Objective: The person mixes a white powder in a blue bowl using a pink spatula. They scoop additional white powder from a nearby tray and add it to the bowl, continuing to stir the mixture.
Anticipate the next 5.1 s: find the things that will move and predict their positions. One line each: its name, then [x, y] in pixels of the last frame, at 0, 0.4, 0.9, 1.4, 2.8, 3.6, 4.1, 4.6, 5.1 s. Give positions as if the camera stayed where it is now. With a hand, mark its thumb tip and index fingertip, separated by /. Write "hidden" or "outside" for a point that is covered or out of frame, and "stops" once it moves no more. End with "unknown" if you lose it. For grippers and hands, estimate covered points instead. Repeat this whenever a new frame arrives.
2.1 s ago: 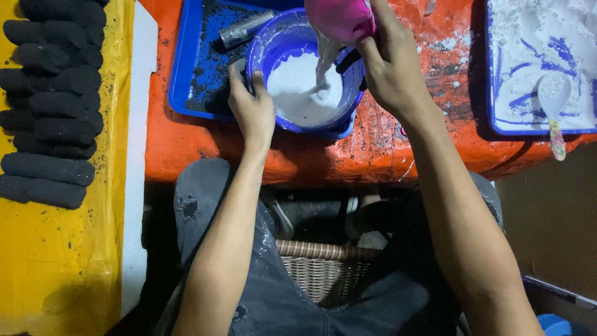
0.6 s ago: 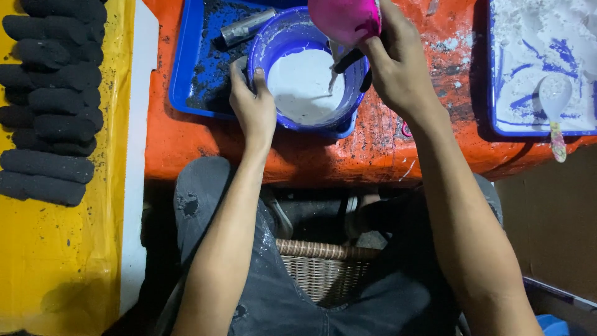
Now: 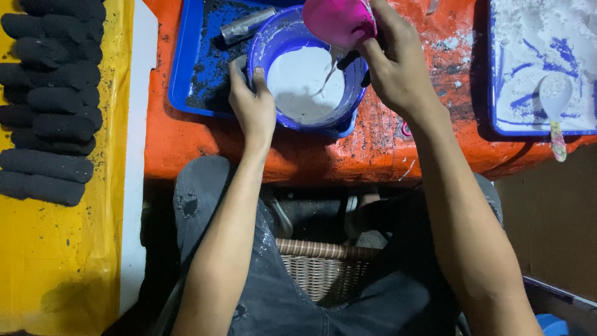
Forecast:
blue plastic bowl: [307, 68] [306, 68] [305, 70] [303, 70] [311, 70] [300, 73] stops
pink mixing spoon: [352, 28] [345, 45] [333, 69] [299, 93] [296, 73] [334, 58] [331, 89] [316, 101] [298, 104]
left hand: [255, 69]/[252, 59] [255, 68]/[251, 56] [256, 69]/[250, 53] [250, 65]/[249, 54] [260, 68]/[252, 47] [250, 65]/[244, 49] stops
right hand: [362, 30]/outside [356, 39]/[358, 44] [343, 73]/[346, 85] [300, 112]/[304, 106] [303, 76]/[310, 94] [340, 50]/[350, 56] [337, 90]/[349, 110] [329, 115]/[330, 124] [314, 120]/[316, 129]

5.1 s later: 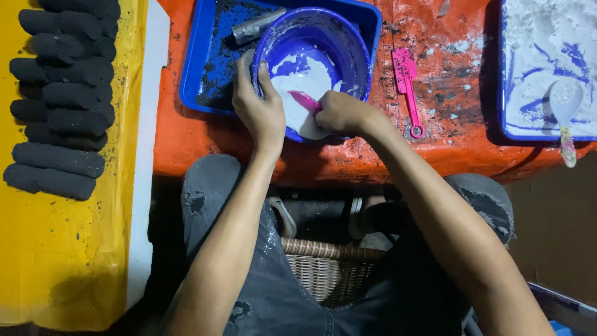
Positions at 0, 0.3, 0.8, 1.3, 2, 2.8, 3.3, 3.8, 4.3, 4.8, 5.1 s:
pink mixing spoon: [310, 104] [304, 103] [328, 89] [350, 53] [377, 31] [344, 62] [339, 73] stops
left hand: [261, 64]/[256, 51] [259, 61]/[255, 46] [258, 67]/[250, 52] [271, 70]/[264, 59] [273, 71]/[267, 59] [275, 69]/[266, 60] [274, 70]/[268, 61] [274, 71]/[269, 63] [273, 70]/[267, 60] stops
right hand: [325, 120]/[327, 129] [310, 111]/[321, 126] [341, 80]/[340, 79] [364, 53]/[362, 48] [373, 40]/[373, 36] [360, 62]/[363, 67] [353, 68]/[352, 54] [357, 68]/[352, 53] [349, 63]/[348, 56] [350, 64]/[347, 56] [354, 62]/[349, 58]

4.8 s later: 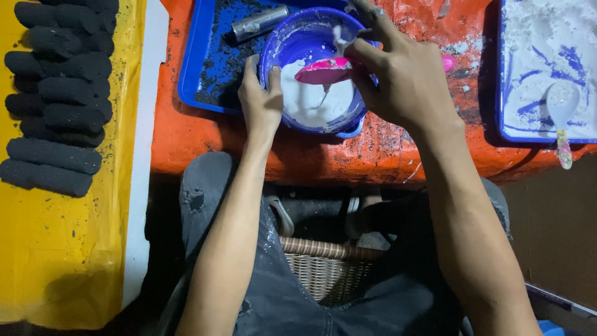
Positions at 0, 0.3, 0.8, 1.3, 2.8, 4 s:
blue plastic bowl: [315, 70] [315, 70] [318, 71] [316, 71] [321, 70] [332, 68]
pink mixing spoon: [338, 70] [338, 70] [334, 78] [334, 82] [326, 81] [342, 89]
left hand: [273, 66]/[268, 57] [273, 66]/[266, 56] [275, 68]/[265, 56] [275, 68]/[266, 57] [279, 69]/[272, 58] [288, 63]/[280, 56]
right hand: [353, 62]/[350, 54] [356, 60]/[352, 55] [343, 81]/[339, 61] [326, 60]/[328, 56] [317, 80]/[318, 66] [516, 47]/[514, 15]

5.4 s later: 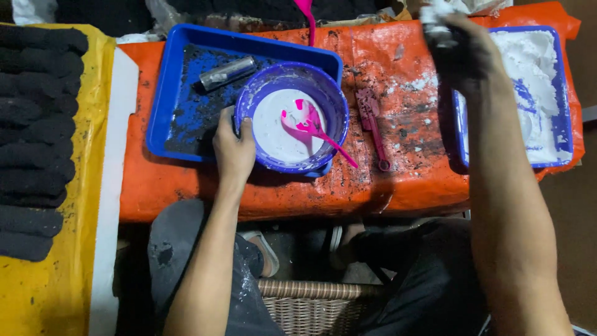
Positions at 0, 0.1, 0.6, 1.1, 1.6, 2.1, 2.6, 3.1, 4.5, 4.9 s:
blue plastic bowl: [292, 118] [292, 118] [284, 117] [284, 118] [288, 118] [287, 118] [288, 118] [288, 120] [291, 143] [287, 141]
handful of white powder: [436, 21] [381, 37] [283, 110] [291, 108] [289, 111] hidden hidden hidden hidden hidden
left hand: [246, 118]/[241, 110] [245, 119]/[241, 110] [243, 119]/[240, 110] [244, 120]/[237, 108] [243, 121]/[237, 108] [244, 121]/[238, 109] [245, 121]/[237, 108] [246, 122]/[239, 109] [249, 168]/[229, 142] [243, 153]/[226, 140]
right hand: [439, 18]/[439, 19] [380, 38]/[375, 29] [285, 108]/[279, 108] [295, 114]/[283, 97] [292, 113]/[293, 110] [287, 122]/[286, 100] [278, 121]/[278, 120] [279, 113]/[286, 114] [325, 152]/[346, 135] [313, 150]/[320, 150]

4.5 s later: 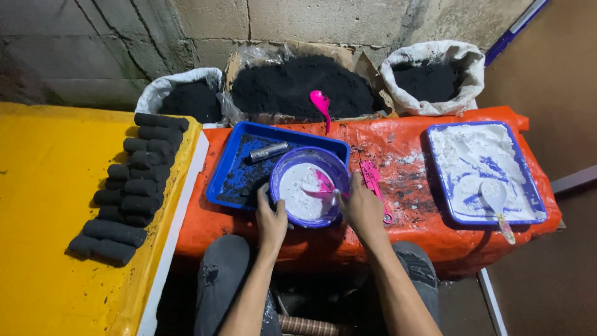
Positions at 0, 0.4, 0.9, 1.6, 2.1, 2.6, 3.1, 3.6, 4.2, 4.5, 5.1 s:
blue plastic bowl: [311, 187] [308, 189] [314, 189] [305, 192] [300, 185] [301, 185] [297, 188] [295, 188] [297, 186] stops
pink mixing spoon: [326, 189] [318, 190] [321, 184] [313, 183] [318, 206] [300, 187] [305, 189] [301, 190] [292, 202] [307, 182] [298, 188]
left hand: [282, 201]/[270, 184] [277, 194]/[266, 185] [281, 189]/[272, 185] [271, 188]/[273, 196] [271, 182]/[268, 178] [273, 191]/[272, 183] [267, 183]/[267, 176] stops
right hand: [334, 196]/[348, 185] [325, 197]/[330, 199] [333, 195]/[337, 189] [330, 196]/[331, 186] [339, 211]/[337, 206] [320, 189]/[315, 185] [314, 193]/[323, 197] [307, 206]/[314, 210] [310, 215]/[309, 211] [326, 195]/[324, 190] [316, 200]/[315, 198]

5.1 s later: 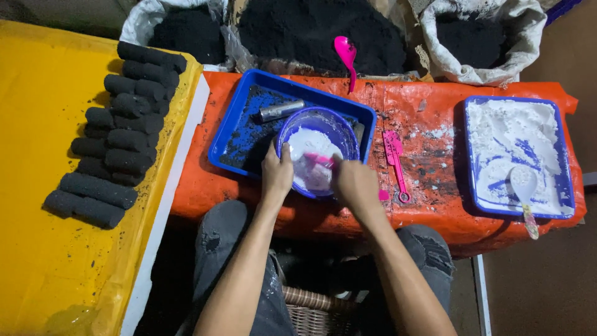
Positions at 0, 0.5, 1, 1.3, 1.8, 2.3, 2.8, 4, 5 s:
pink mixing spoon: [323, 161] [333, 161] [333, 171] [330, 174] [317, 171] [338, 142] [332, 155] [316, 171] [333, 154]
right hand: [336, 172]/[333, 169] [344, 170]/[342, 175] [341, 182]/[336, 176] [340, 185]/[335, 177] [325, 178]/[326, 176] [347, 156]/[347, 143] [337, 164]/[334, 157] [327, 184]/[321, 173] [340, 169]/[331, 153]

